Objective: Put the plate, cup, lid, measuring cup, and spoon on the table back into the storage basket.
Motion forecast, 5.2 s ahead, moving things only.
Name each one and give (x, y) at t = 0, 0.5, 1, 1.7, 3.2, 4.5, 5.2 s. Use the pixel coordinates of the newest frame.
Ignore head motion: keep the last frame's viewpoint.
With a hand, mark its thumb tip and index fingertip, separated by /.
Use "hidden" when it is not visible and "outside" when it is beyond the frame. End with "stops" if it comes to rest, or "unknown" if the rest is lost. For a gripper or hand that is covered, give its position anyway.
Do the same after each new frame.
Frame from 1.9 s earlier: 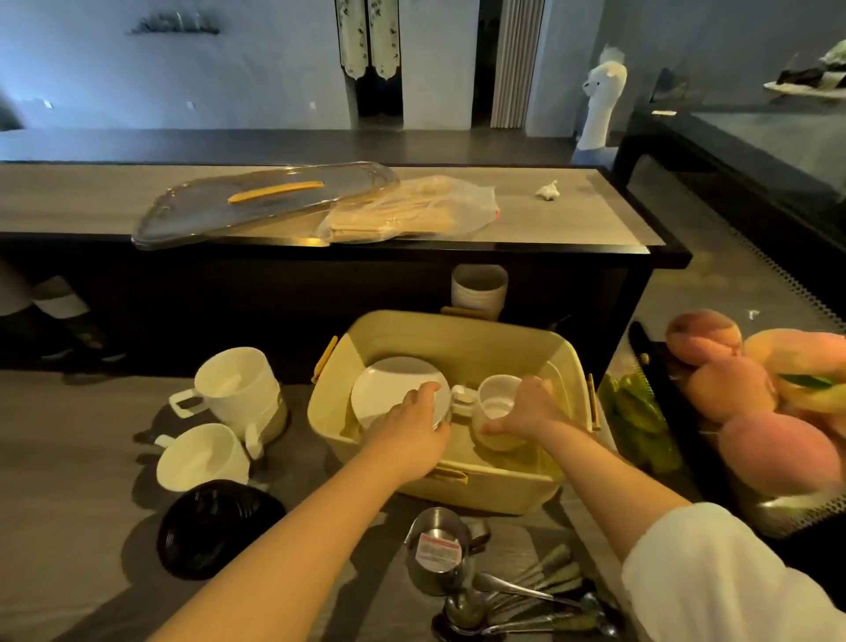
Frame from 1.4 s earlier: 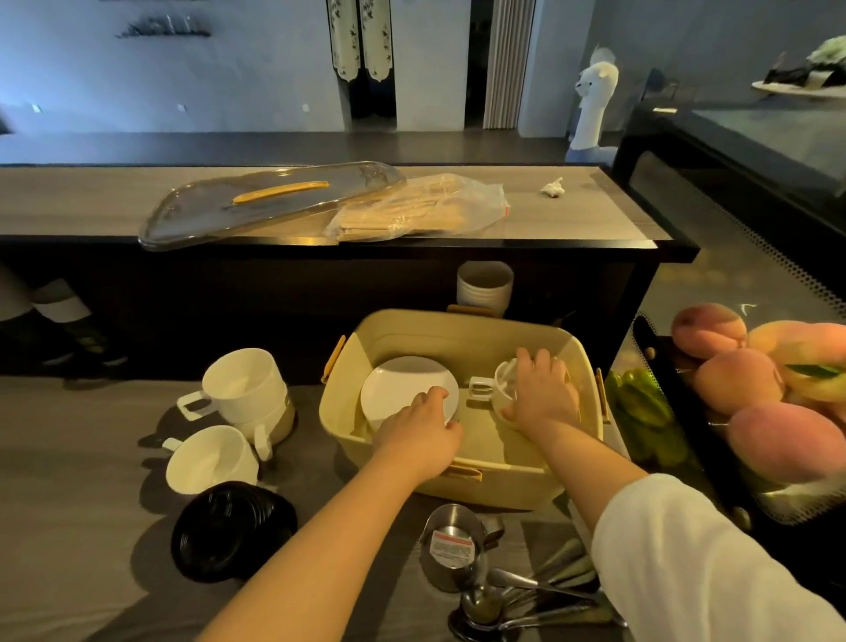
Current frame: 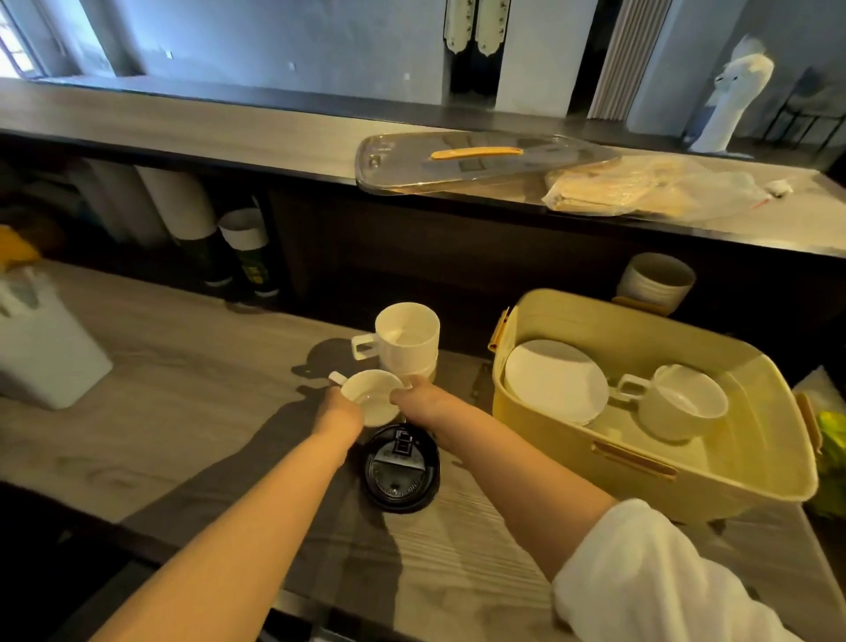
white cup: (371, 397) (314, 372) (549, 380) (714, 365) (713, 374) stops
stack of two white cups: (407, 340) (407, 340) (407, 340) (407, 340) (408, 346) (687, 386) (673, 432)
left hand: (348, 402)/(346, 396) (279, 368)/(280, 350) (484, 341)/(474, 330) (674, 343)/(668, 344) (365, 322)/(355, 333) (652, 352)/(639, 363) (629, 417)/(621, 425)
right hand: (396, 394)/(402, 382) (380, 371)/(367, 359) (589, 387)/(581, 349) (722, 409)/(749, 371) (416, 391)/(411, 394) (730, 426)/(730, 452) (707, 459)/(697, 456)

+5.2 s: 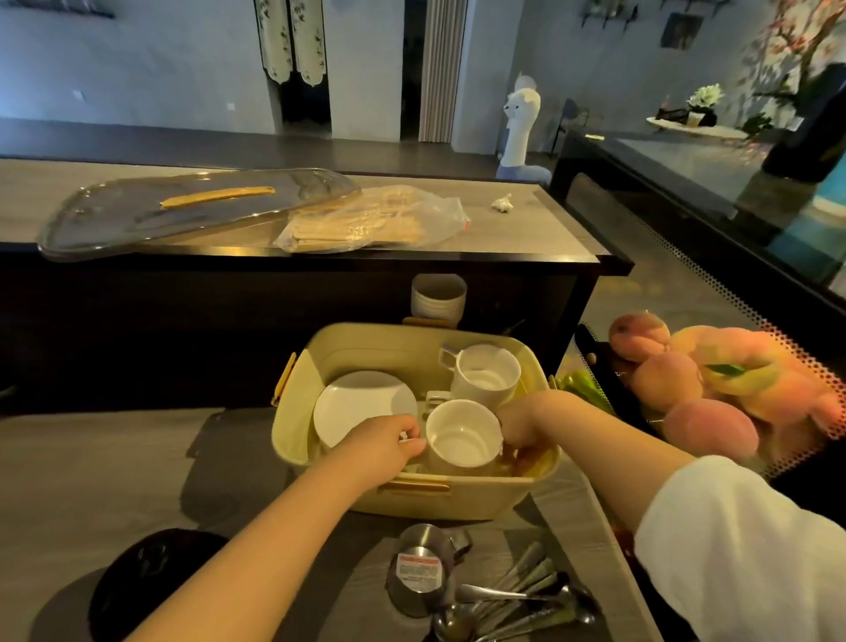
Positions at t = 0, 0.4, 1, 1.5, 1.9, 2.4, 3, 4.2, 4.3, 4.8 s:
stack of two white cups: (463, 439) (469, 440) (483, 439) stops
steel measuring cup: (422, 568) (422, 568) (422, 568) (422, 568) (408, 558) (329, 544) (379, 436) (372, 457) stops
stack of black lids: (152, 582) (152, 582) (152, 582) (152, 582) (181, 566) (203, 566) (199, 568) (358, 380) (364, 380) (383, 394)
left hand: (422, 437)/(417, 448) (434, 435)/(444, 446) (441, 423)/(441, 440) (331, 528)/(331, 466) (233, 601)/(178, 505) (219, 614)/(199, 504) (214, 621)/(204, 492) (360, 420)/(357, 327) (363, 415)/(362, 330) (368, 415)/(374, 350)
right hand: (499, 453)/(496, 450) (469, 400)/(484, 410) (478, 387)/(492, 397) (407, 561)/(405, 522) (388, 586)/(407, 499) (313, 556)/(328, 426) (370, 462)/(377, 417) (380, 432)/(384, 401) (379, 428)/(385, 390) (372, 429)/(377, 396)

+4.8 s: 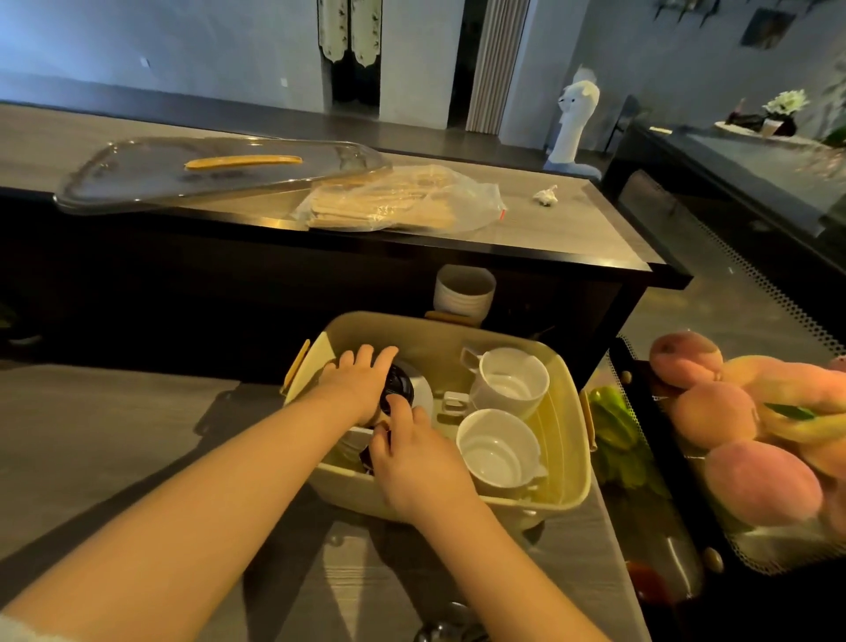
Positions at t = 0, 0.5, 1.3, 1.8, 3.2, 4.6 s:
steel measuring cup: (371, 458) (393, 457) stops
stack of black lids: (394, 388) (379, 401) stops
stack of black lids: (164, 598) (164, 598) (140, 484) (383, 367) stops
bunch of metal spoons: (449, 629) (449, 629) (449, 629) (449, 629) outside (398, 384)
left hand: (375, 408)/(390, 340) (208, 453)/(220, 410) (133, 436)/(146, 430) (359, 329)/(359, 342) outside/(475, 600) (376, 384)/(375, 374)
right hand: (375, 425)/(385, 390) (292, 473)/(278, 464) (185, 448)/(239, 434) (389, 337)/(427, 359) outside/(496, 582) (432, 388)/(419, 376)

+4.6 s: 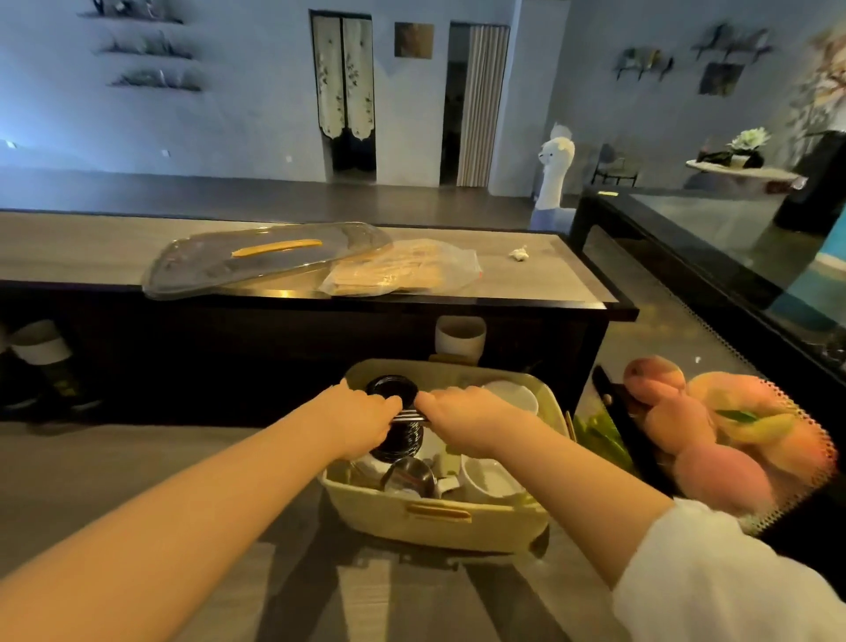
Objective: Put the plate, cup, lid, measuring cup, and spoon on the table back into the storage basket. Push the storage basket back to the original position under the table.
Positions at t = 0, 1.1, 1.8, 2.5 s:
yellow storage basket: (444, 457) (444, 457) (341, 493) (232, 407)
bunch of metal spoons: (408, 416) (417, 453) (343, 499) (343, 499)
left hand: (391, 417)/(389, 410) (393, 461)/(399, 444) (291, 554)/(283, 522) (192, 439)/(183, 423)
right hand: (437, 417)/(425, 409) (435, 465)/(435, 458) (377, 555)/(363, 543) (255, 431)/(250, 431)

